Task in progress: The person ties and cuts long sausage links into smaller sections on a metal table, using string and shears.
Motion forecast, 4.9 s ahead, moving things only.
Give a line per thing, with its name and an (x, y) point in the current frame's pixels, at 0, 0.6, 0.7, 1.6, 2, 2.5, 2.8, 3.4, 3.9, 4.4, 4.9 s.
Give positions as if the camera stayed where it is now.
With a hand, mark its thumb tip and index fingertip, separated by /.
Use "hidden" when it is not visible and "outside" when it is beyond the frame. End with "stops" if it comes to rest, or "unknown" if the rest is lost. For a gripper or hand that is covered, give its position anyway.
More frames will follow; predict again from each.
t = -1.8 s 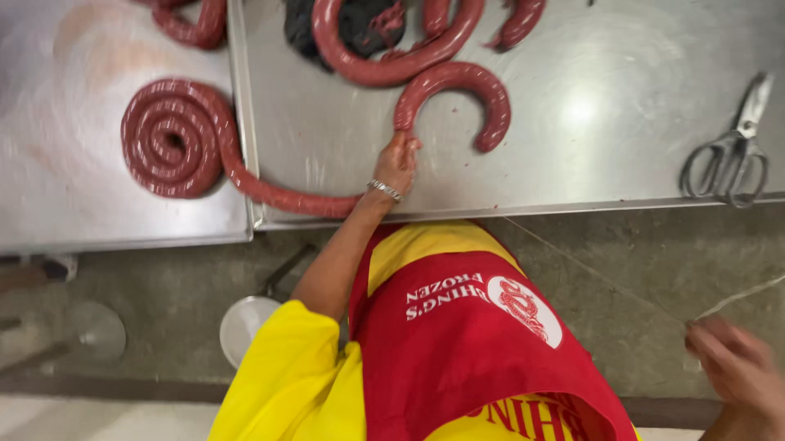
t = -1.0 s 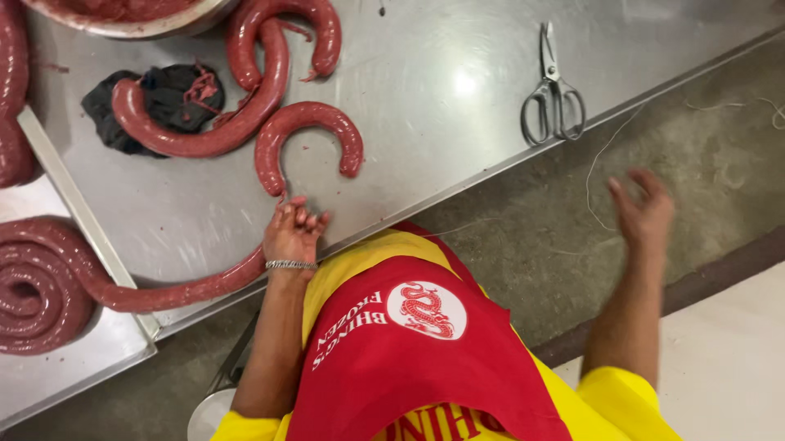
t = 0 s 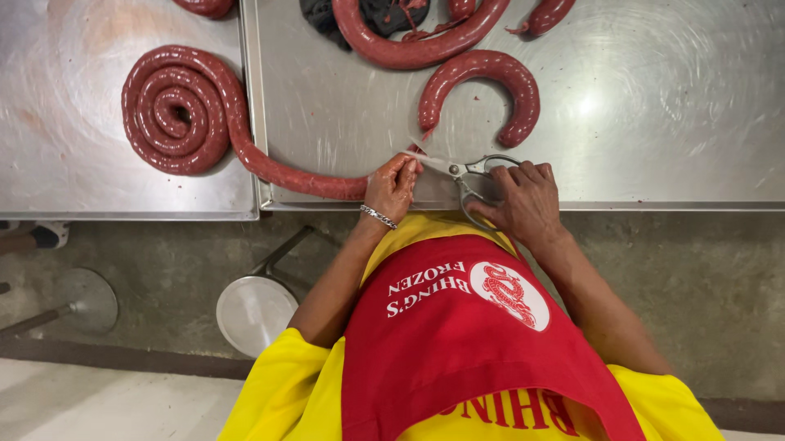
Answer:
metal shears with dark handles: (464, 173) (702, 160) (724, 135) stops
long coiled sausage: (227, 108) (178, 147) (178, 147) (178, 147) (178, 147) (264, 135) (237, 150) (199, 156) (230, 137) (243, 153) (234, 144)
pair of tied sausage links: (482, 64) (482, 64) (482, 64) (482, 64) (482, 64) (482, 64) (501, 68) (557, 73) (618, 46) stops
left hand: (415, 162)/(420, 173) (463, 179)/(477, 181) (474, 179)/(491, 180) (458, 185)/(473, 183) (496, 188)/(507, 176) (441, 216)/(423, 181) (423, 222)/(408, 203) (453, 203)/(438, 178) (469, 162)/(468, 156) (419, 209)/(401, 186) (461, 189)/(456, 157)
right hand: (473, 208)/(496, 177) (701, 174)/(725, 172) (644, 179)/(656, 158) (469, 207)/(467, 195) (552, 187)/(557, 145) (576, 163)/(646, 124) (574, 91)/(597, 42) (611, 105)/(614, 38) (499, 175)/(475, 132) (532, 173)/(522, 110) (511, 171)/(478, 122)

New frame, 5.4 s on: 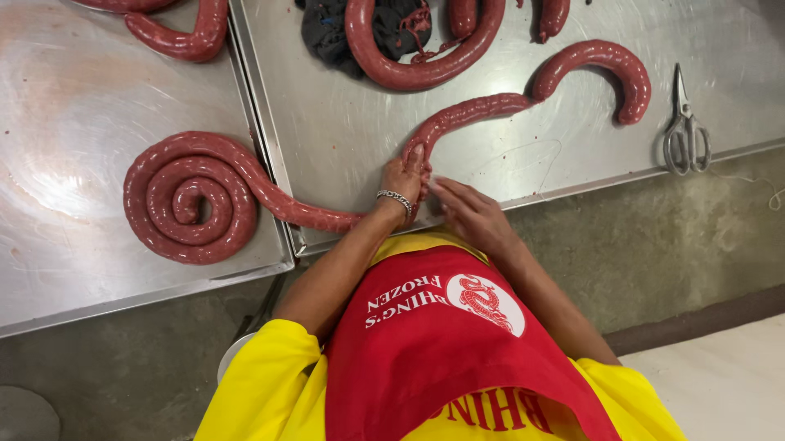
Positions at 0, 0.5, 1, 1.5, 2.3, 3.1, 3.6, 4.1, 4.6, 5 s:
long coiled sausage: (248, 181) (240, 197) (234, 197) (246, 191) (241, 184) (220, 192) (215, 198) (215, 196) (213, 192) (223, 178)
thin white string: (742, 180) (742, 180) (742, 180) (742, 180) (742, 180) (512, 148) (506, 154) (469, 181) (469, 181) hidden
left hand: (421, 146)/(429, 174) (417, 149)/(431, 174) (425, 150)/(434, 179) (408, 108)/(423, 130) (364, 96)/(387, 124) (363, 125)/(380, 160) (337, 144)/(363, 165) (360, 144)/(375, 175) (339, 109)/(360, 133) (333, 107)/(352, 135)
right hand: (453, 205)/(441, 186) (424, 135)/(419, 101) (480, 75)/(467, 77) (401, 214)/(392, 190) (372, 165)/(373, 183) (422, 190)/(424, 178) (411, 208)/(411, 202) (505, 201)/(508, 186) (344, 207)/(345, 194) (346, 179)/(347, 172)

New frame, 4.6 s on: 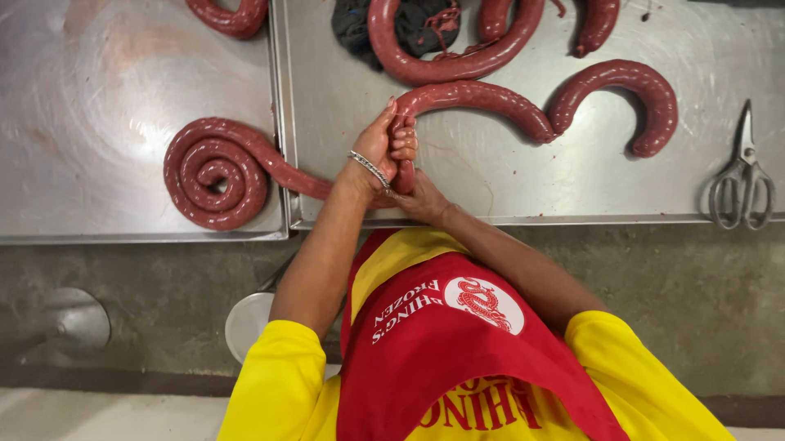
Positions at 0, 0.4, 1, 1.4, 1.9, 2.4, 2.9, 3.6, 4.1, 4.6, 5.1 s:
long coiled sausage: (264, 159) (276, 149) (267, 155) (268, 158) (264, 153) (254, 154) (258, 150) (263, 162) (270, 157) (269, 167) (269, 183)
pair of tied sausage links: (554, 127) (554, 127) (554, 127) (554, 127) (554, 127) (554, 127) (554, 127) (560, 135) (579, 120) stops
thin white string: (487, 190) hidden hidden hidden (531, 207) (724, 255) (698, 315) (662, 131) (644, 202) (653, 249) (689, 317)
left hand: (391, 97)/(407, 124) (387, 95)/(401, 124) (386, 116)/(397, 153) (397, 127)/(406, 155) (405, 133)/(405, 161) (411, 134)/(413, 157) (396, 147)/(395, 156) (424, 172)/(432, 184) (433, 168)/(436, 180) (432, 164)/(433, 177) (424, 164)/(429, 178)
right hand: (383, 193)/(388, 180) (388, 167)/(391, 160) (434, 166)/(433, 160) (415, 183)/(417, 147) (539, 210)/(531, 209) (707, 283)/(700, 286) (632, 328)/(633, 341) (647, 107)/(674, 42) (452, 168)/(433, 136) (630, 293)/(617, 284) (695, 325)/(687, 320)

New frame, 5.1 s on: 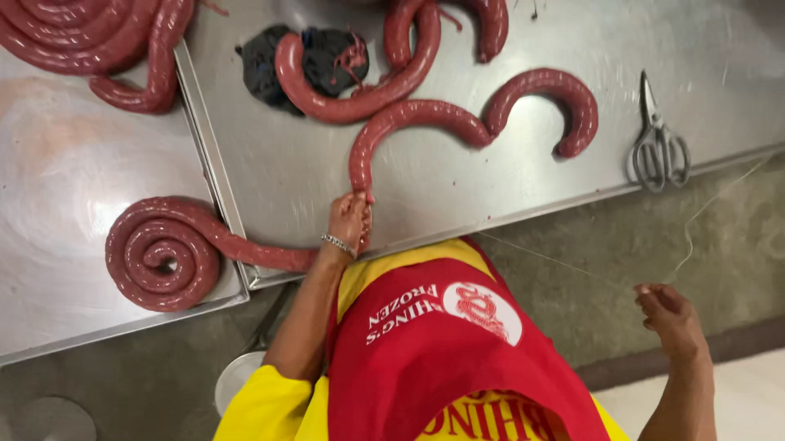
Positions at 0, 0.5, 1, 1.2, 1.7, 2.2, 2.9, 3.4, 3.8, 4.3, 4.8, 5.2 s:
metal shears with dark handles: (656, 135) (656, 135) (656, 135) (656, 135) (656, 135) (656, 135) (641, 145) (395, 204) (387, 195) (495, 184) (600, 145) (600, 145)
long coiled sausage: (212, 238) (208, 221) (212, 213) (207, 212) (208, 209) (216, 201) (201, 183) (205, 187) (208, 192) (176, 175) (133, 199) (137, 214)
pair of tied sausage links: (491, 129) (493, 132) (468, 125) (468, 125) (468, 125) (468, 125) (468, 125) (468, 125) (468, 125) (468, 125) (468, 125) (386, 149)
thin white string: (626, 287) (563, 146) (410, 226) (376, 247) (574, 254) (605, 273) (391, 185) (567, 209) stops
left hand: (363, 193)/(370, 204) (381, 213)/(382, 227) (360, 204)/(374, 214) (375, 182)/(389, 203) (375, 192)/(375, 186) (355, 187)/(354, 179) (347, 178)/(356, 183) (354, 181)/(366, 179) (357, 182)/(367, 182) (317, 184)/(324, 183) (282, 205)/(284, 201) (290, 214)/(290, 210)
right hand: (640, 293)/(633, 290) (542, 139)/(586, 83) (407, 219)/(385, 162) (433, 239)/(392, 214) (584, 282)/(571, 276) (661, 299)/(660, 317) (628, 168)/(637, 167) (442, 231)/(433, 228) (422, 226)/(426, 212) (514, 191)/(519, 186) (537, 160)/(546, 132) (400, 170)/(399, 160)

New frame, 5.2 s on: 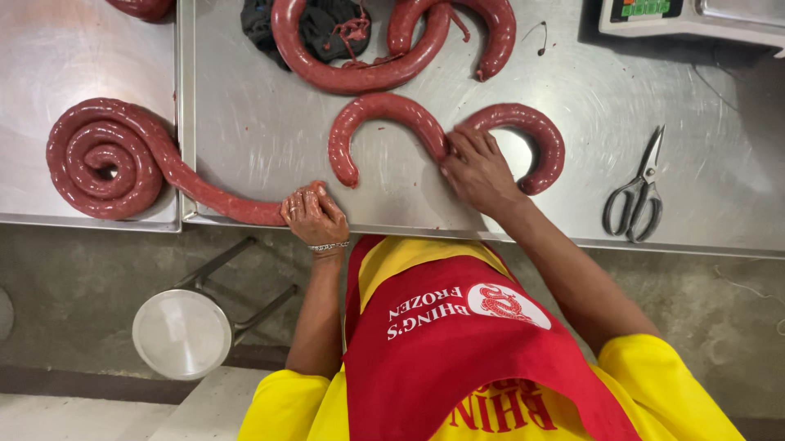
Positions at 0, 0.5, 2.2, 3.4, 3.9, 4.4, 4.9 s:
long coiled sausage: (157, 151) (190, 151) hidden (193, 103) (185, 100) (227, 91) (278, 129)
pair of tied sausage links: (449, 147) (553, 209) outside hidden hidden hidden hidden
thin white string: (746, 289) (746, 289) (746, 289) (432, 225) (503, 255) (510, 202) (592, 188)
left hand: (319, 189)/(320, 185) (351, 181)/(353, 178) (390, 158)/(394, 157) (420, 168)/(432, 166) (419, 173)/(427, 180) (513, 188)/(513, 177) (527, 205)/(537, 179)
right hand: (445, 170)/(447, 160) (604, 220)/(610, 225) outside (487, 196)/(481, 196) (600, 226)/(601, 219) (502, 202)/(501, 196) (559, 183)/(554, 189)

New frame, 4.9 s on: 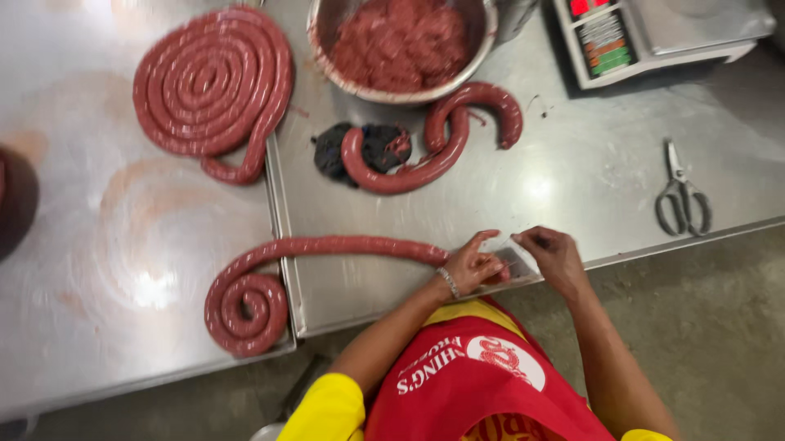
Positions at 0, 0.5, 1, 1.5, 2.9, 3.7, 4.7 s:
metal shears with dark handles: (679, 190) (679, 190) (679, 190) (679, 190) (578, 219) (504, 243) (645, 174)
long coiled sausage: (270, 263) (279, 261) (257, 268) (235, 263) (289, 218) stops
thin white string: (505, 243) (543, 267) (484, 267) (504, 267) (470, 198) (481, 192) (505, 242)
left hand: (498, 264)/(500, 240) (471, 253)/(476, 260) (479, 260)/(481, 248) (487, 260)/(494, 261) (453, 153)/(460, 154) (455, 153)/(462, 153) (495, 238)/(502, 238)
right hand: (518, 239)/(519, 243) (572, 285)/(570, 285) (481, 279)/(476, 261) (515, 264)/(514, 258) (569, 256)/(567, 243) (499, 285)/(513, 274) (513, 226)/(499, 207)

